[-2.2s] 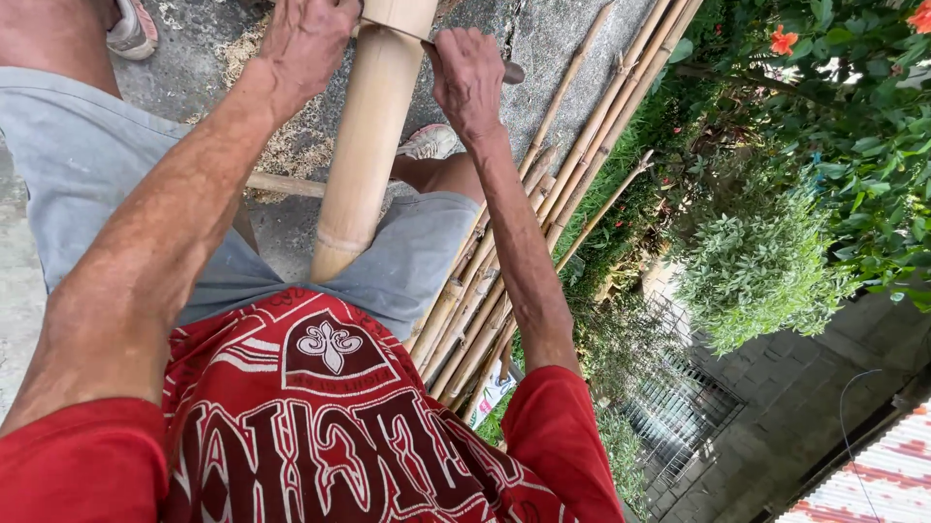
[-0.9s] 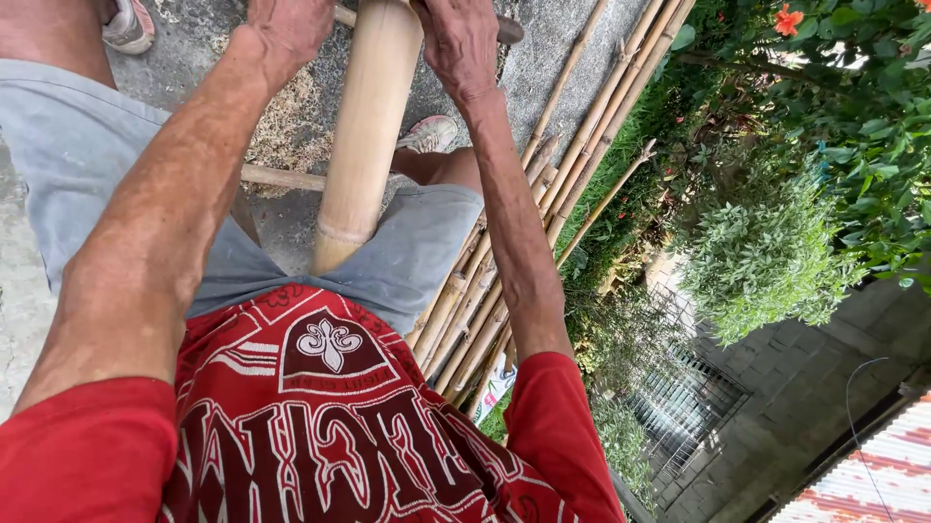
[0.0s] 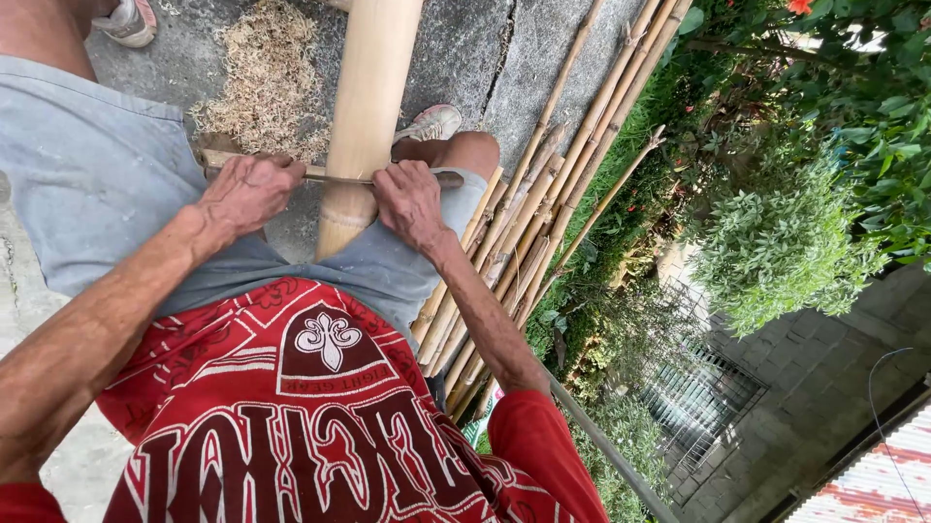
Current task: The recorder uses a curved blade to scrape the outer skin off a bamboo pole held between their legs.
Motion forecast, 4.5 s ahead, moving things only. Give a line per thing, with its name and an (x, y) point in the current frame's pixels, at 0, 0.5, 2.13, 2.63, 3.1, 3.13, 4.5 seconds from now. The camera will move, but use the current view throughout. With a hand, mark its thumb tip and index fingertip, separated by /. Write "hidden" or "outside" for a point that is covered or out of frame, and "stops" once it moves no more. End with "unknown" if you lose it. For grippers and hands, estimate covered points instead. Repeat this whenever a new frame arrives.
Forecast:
curved metal blade: (346, 179) (388, 52) outside hidden hidden hidden hidden
left hand: (280, 186)/(290, 178) (340, 47)/(321, 42) outside unknown
right hand: (372, 187)/(381, 185) (417, 67)/(426, 67) (429, 25)/(433, 33) unknown

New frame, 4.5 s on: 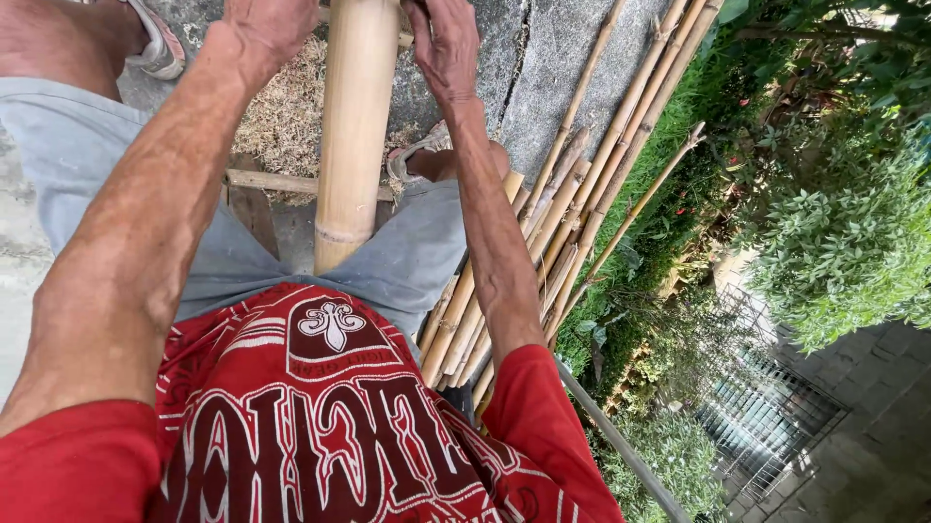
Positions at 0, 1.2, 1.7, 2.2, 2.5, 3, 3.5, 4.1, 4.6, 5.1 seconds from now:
curved metal blade: hidden (346, 187) (357, 123) (369, 52) (377, 10) (351, 101) (331, 189) (359, 30) (372, 11) outside
left hand: (297, 1)/(297, 6) (292, 200)/(298, 193) outside (311, 3)/outside (302, 16)/(310, 13) (275, 98)/(284, 103) (273, 201)/(275, 192) (306, 28)/(293, 23) unknown
right hand: (410, 7)/outside (381, 185)/(383, 174) unknown

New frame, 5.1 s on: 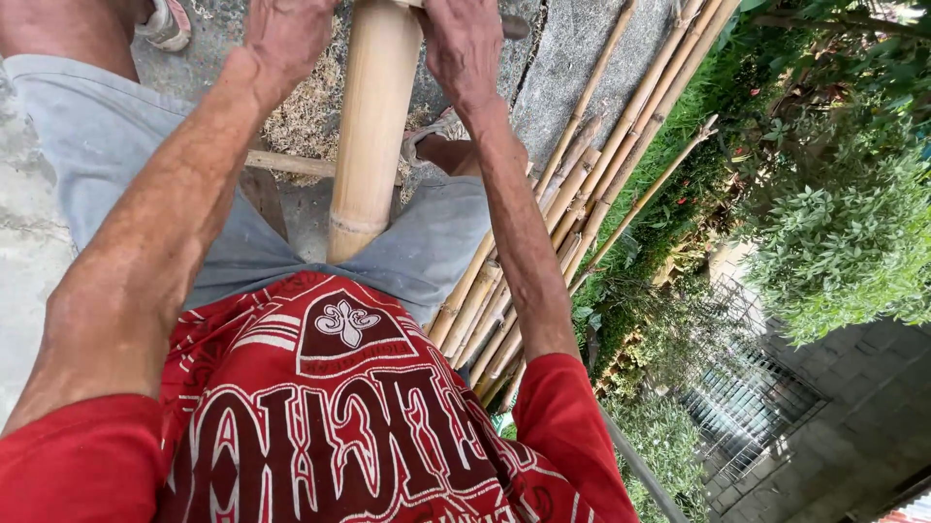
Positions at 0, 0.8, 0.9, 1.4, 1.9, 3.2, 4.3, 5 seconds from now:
curved metal blade: (404, 4) (360, 156) (369, 90) (360, 133) (411, 61) hidden (518, 47) (427, 34)
thick pale bamboo pole: (372, 116) (372, 116) (372, 116) (372, 116) (372, 116) (318, 109) (357, 93) (390, 89)
right hand: (425, 3)/(429, 9) (396, 157)/(400, 156) (407, 101)/(411, 99) (400, 138)/(399, 131) (440, 112)/(438, 115) (542, 126)/(531, 153) (504, 81)/(495, 84) (443, 56)/(445, 50)

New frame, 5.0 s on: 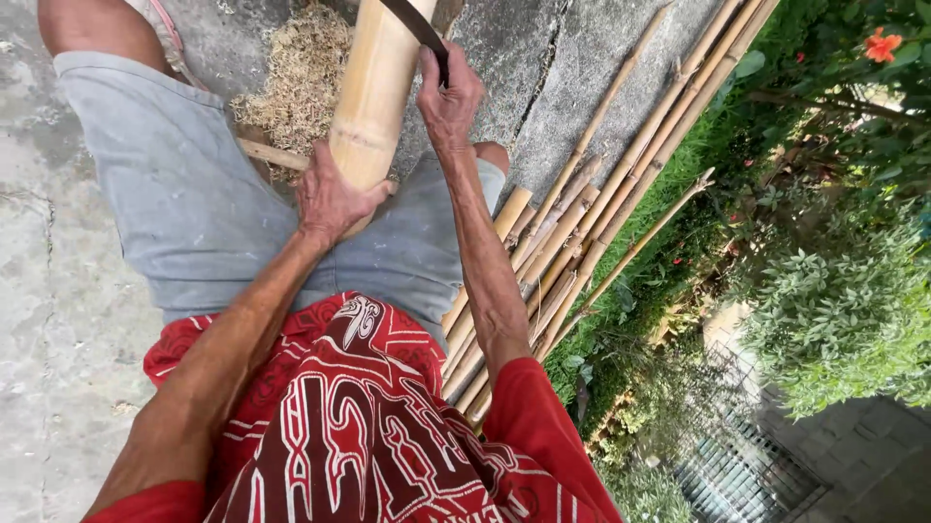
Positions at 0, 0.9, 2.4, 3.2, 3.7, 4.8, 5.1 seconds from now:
curved metal blade: (415, 22) (363, 49) (415, 22) (403, 68) (398, 106) (402, 74) (392, 142)
thick pale bamboo pole: (377, 80) (393, 2) (403, 81) stops
left hand: (389, 185)/(331, 150) (397, 151)/(369, 94) (375, 19)/(374, 9) (368, 61)/(359, 53) (364, 104)/(361, 95) (365, 73)/(357, 60) (363, 148)/(362, 125)
right hand: (431, 45)/(433, 40) (419, 86)/(421, 79) (445, 43)/(450, 30) (433, 87)/(436, 78) (435, 125)/(430, 104) (433, 94)/(432, 77) (428, 157)/(426, 144)

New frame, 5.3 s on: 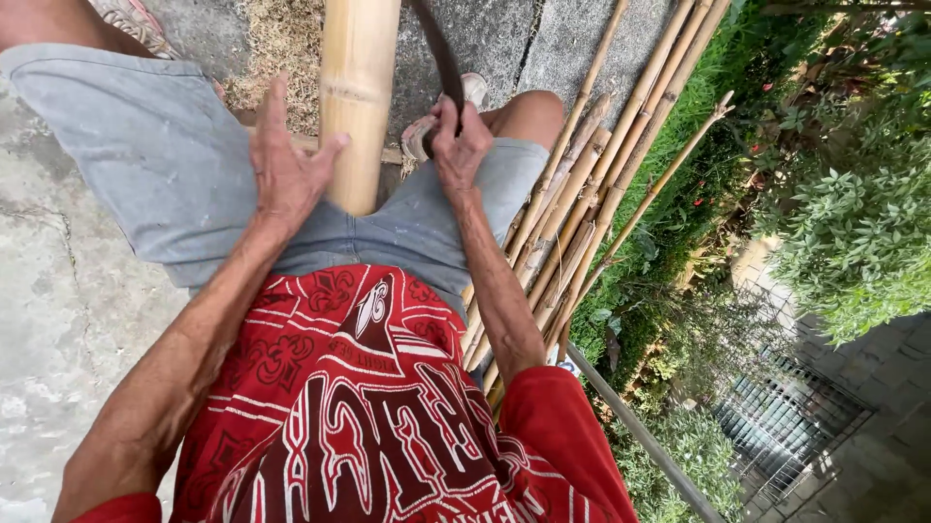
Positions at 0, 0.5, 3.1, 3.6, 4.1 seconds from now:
curved metal blade: (438, 46) (329, 4) hidden hidden hidden
thick pale bamboo pole: (358, 80) (361, 39) (336, 173) (339, 161) (355, 155)
left hand: (338, 140)/(285, 80) (380, 199)/(320, 156) (369, 72)/(336, 50) (370, 79)/(324, 28) (382, 112)/(322, 61)
right hand: (437, 103)/(433, 103) (391, 41)/(390, 39) unknown

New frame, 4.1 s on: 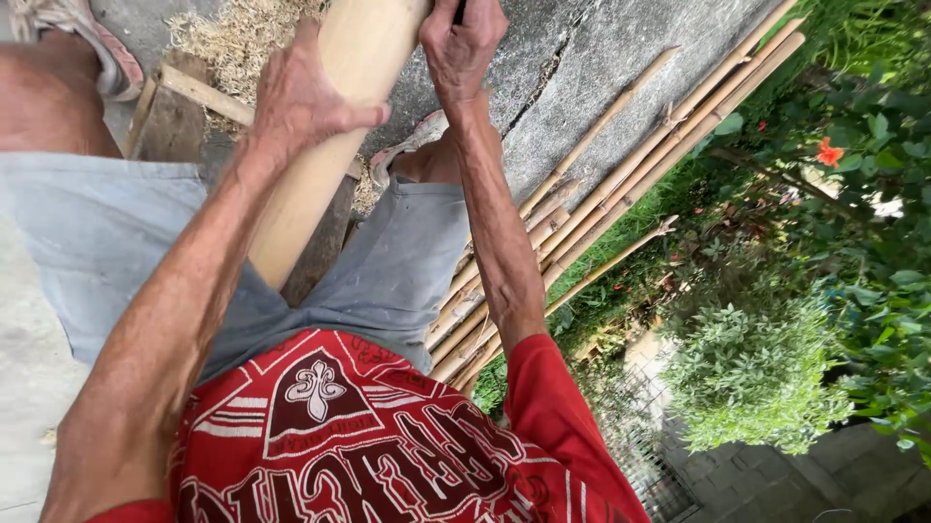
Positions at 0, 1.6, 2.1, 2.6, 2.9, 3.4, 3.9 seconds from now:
curved metal blade: hidden hidden hidden (487, 13) (423, 148) (411, 159) (504, 60)
thick pale bamboo pole: (323, 142) (382, 125) stops

